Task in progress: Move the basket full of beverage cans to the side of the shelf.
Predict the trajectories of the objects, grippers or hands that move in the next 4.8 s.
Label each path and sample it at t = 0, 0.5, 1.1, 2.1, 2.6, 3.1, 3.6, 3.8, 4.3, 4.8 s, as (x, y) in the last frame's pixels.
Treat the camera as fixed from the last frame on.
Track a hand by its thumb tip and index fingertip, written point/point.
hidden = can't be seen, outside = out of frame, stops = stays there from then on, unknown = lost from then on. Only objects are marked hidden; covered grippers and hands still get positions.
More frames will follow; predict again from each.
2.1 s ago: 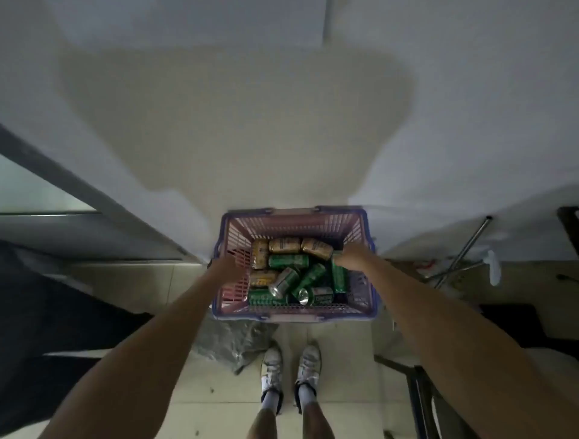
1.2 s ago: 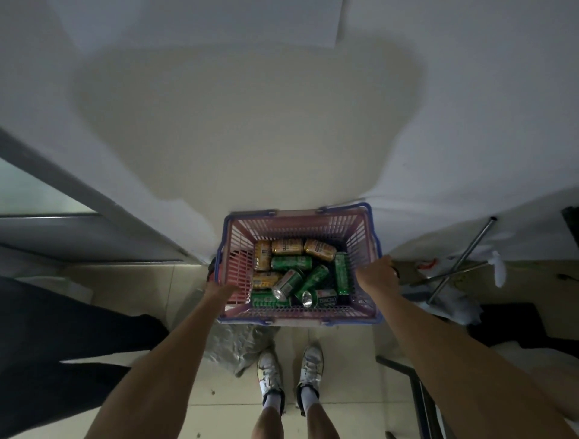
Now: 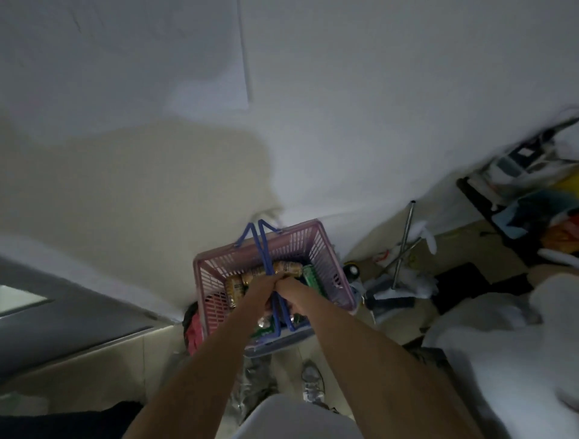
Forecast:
pink shopping basket with blue handles: (271, 288) (296, 376) outside outside outside hidden hidden hidden hidden hidden
left hand: (286, 273)/(284, 284) (327, 352)/(325, 377) outside outside outside unknown
right hand: (272, 286)/(267, 300) (297, 374)/(297, 362) outside outside outside unknown

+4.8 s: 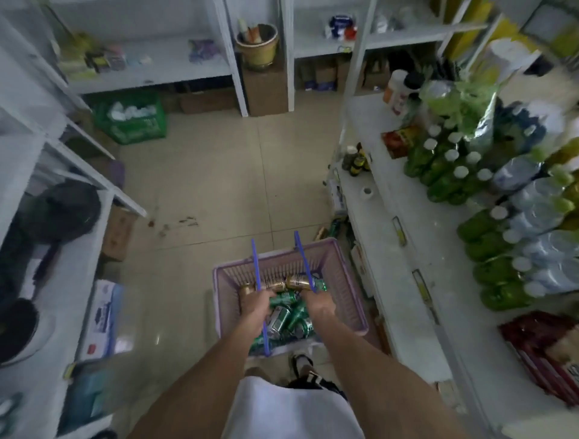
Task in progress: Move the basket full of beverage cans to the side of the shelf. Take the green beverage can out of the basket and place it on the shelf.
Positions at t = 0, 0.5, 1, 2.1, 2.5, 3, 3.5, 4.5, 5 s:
pink shopping basket with blue handles: (286, 300) (291, 253) (304, 285) (334, 302) (332, 305) (328, 309) (334, 309) (348, 306) (348, 306)
left hand: (273, 291)/(274, 295) (282, 245)/(282, 246) (303, 267)/(302, 269) (326, 292)/(326, 291) (327, 284)/(322, 288) (294, 281)/(295, 276) (301, 283)/(298, 275) (337, 295)/(336, 291) (344, 295)/(345, 292)
right hand: (304, 291)/(313, 295) (305, 263)/(304, 269) (305, 291)/(299, 297) (330, 326)/(324, 327) (328, 351)/(322, 355) (308, 354)/(306, 364) (312, 351)/(313, 363) (338, 331)/(339, 335) (349, 329)/(351, 333)

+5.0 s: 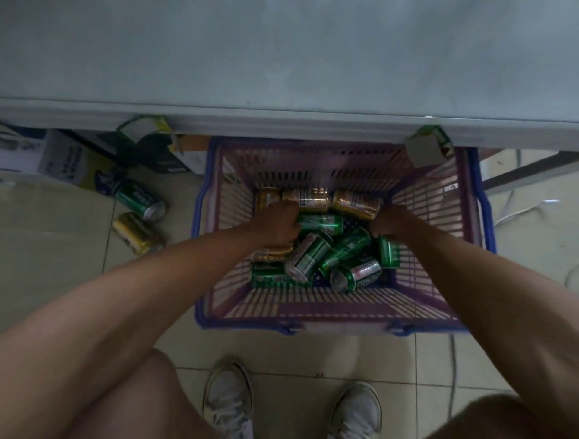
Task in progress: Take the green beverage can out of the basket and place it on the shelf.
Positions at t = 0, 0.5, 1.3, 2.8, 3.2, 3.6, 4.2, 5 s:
tall green soda can: (313, 224) (318, 225) (312, 227) outside outside outside outside outside
tall green soda can: (388, 244) (390, 233) (398, 243) (406, 29) outside outside outside outside
left hand: (298, 226)/(291, 219) (286, 227)/(300, 213) (297, 229)/(308, 214) (251, 4)/outside (267, 17)/outside (264, 11)/outside outside (277, 83)/(264, 102)
right hand: (374, 238)/(380, 233) (375, 229)/(381, 223) (382, 248)/(405, 215) (425, 100)/(414, 3) (351, 27)/outside (304, 13)/outside outside (336, 74)/(320, 64)

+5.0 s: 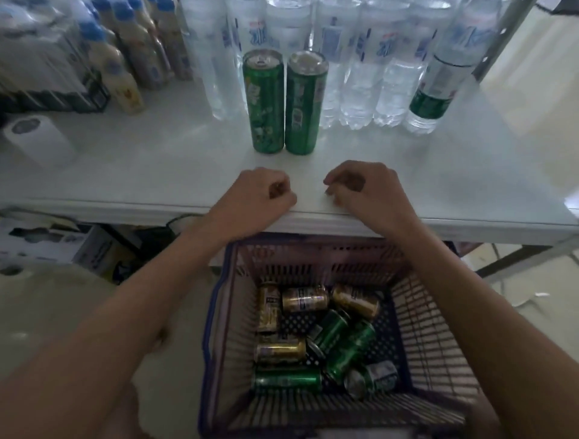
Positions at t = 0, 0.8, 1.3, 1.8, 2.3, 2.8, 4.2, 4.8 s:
tall green soda can: (288, 378) (288, 378) (292, 380) (293, 377) (322, 294) (315, 174) (339, 118) (339, 114)
tall green soda can: (350, 349) (350, 349) (353, 358) (369, 323) (400, 263) (457, 166) (413, 128) (385, 119)
left hand: (295, 193)/(285, 206) (287, 375)/(292, 367) (309, 368)/(315, 350) (296, 375)/(320, 343) (326, 321)/(323, 265) (343, 197)/(312, 127) (328, 164)/(328, 163) (329, 167)/(336, 153)
right hand: (336, 188)/(325, 182) (355, 344)/(347, 340) (364, 346)/(342, 332) (384, 338)/(356, 291) (403, 300)/(379, 242) (444, 209)/(437, 158) (400, 118)/(449, 78) (370, 149)/(378, 135)

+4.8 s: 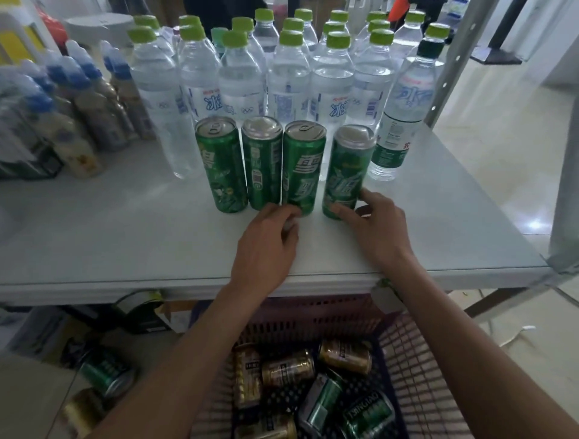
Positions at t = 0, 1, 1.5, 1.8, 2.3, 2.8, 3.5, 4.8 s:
tall green soda can: (346, 172) (333, 164) stops
short green beer can: (320, 402) (320, 402) (320, 402) (320, 402) (323, 409) (317, 410) (314, 310) (377, 201)
short green beer can: (366, 417) (366, 417) (366, 417) (365, 416) (363, 413) (381, 390) (435, 312) (443, 202)

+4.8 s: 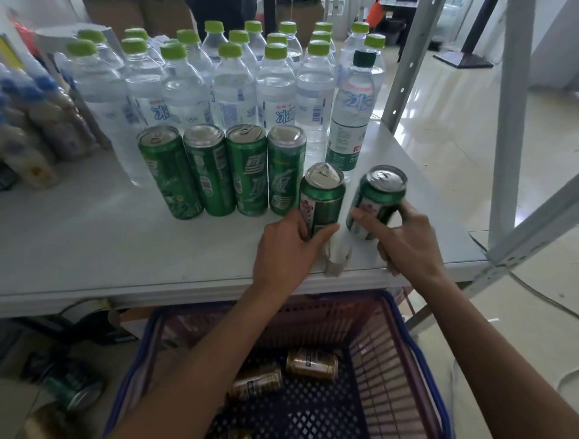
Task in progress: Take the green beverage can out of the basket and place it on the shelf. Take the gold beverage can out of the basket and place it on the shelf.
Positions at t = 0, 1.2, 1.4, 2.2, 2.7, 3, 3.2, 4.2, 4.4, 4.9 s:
short green beer can: (320, 203) (323, 176) stops
short green beer can: (376, 202) (362, 182) (362, 182) (361, 182) (358, 177) stops
gold beverage can: outside outside outside outside outside outside outside outside outside (144, 319)
gold beverage can: (255, 381) (255, 381) (255, 381) (255, 381) (255, 381) (255, 381) (255, 381) (233, 383) (198, 374) (328, 219)
left hand: (335, 225)/(302, 240) (311, 199)/(312, 184) (318, 145)/(295, 103) (331, 201)/(331, 194) (306, 230)/(318, 229) (233, 385)/(227, 390) outside/(213, 423) outside/(249, 418) outside/(243, 415) (165, 360)/(213, 291)
right hand: (356, 210)/(371, 205) (352, 206)/(372, 184) (352, 207)/(373, 184) (352, 207)/(372, 186) (351, 212)/(379, 201) (343, 340)/(357, 359) (343, 398)/(336, 388) (245, 401)/(240, 346) (226, 393)/(222, 338) (319, 276)/(330, 206)

